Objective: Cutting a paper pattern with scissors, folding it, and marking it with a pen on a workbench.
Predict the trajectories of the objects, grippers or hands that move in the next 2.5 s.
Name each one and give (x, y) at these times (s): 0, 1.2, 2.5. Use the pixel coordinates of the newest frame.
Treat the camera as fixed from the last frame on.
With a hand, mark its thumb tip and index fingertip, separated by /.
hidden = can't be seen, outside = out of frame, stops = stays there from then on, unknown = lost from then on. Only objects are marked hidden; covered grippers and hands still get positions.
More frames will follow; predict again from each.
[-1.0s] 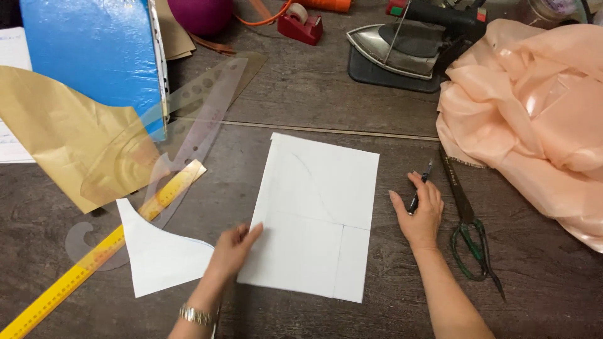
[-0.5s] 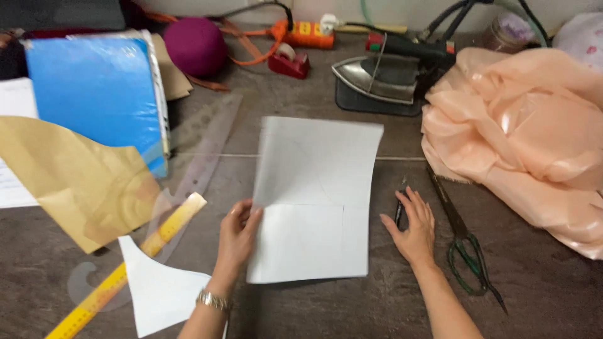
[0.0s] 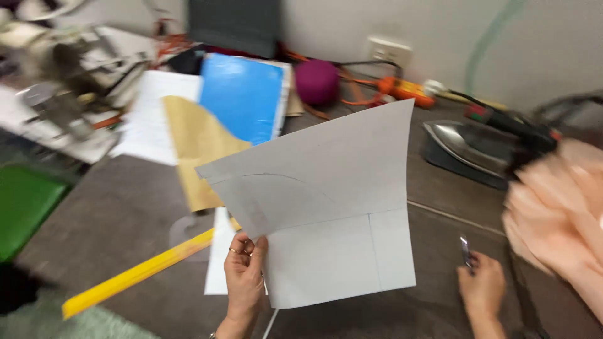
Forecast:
white paper sheet with drawn pattern lines: (330, 212) (275, 223) (284, 218)
black pen: (467, 256) (418, 226) (457, 248)
left hand: (261, 241)/(255, 242) (212, 273)/(212, 266) (227, 262)/(224, 253)
right hand: (465, 270)/(471, 255) (419, 225)/(419, 220) (462, 257)/(465, 243)

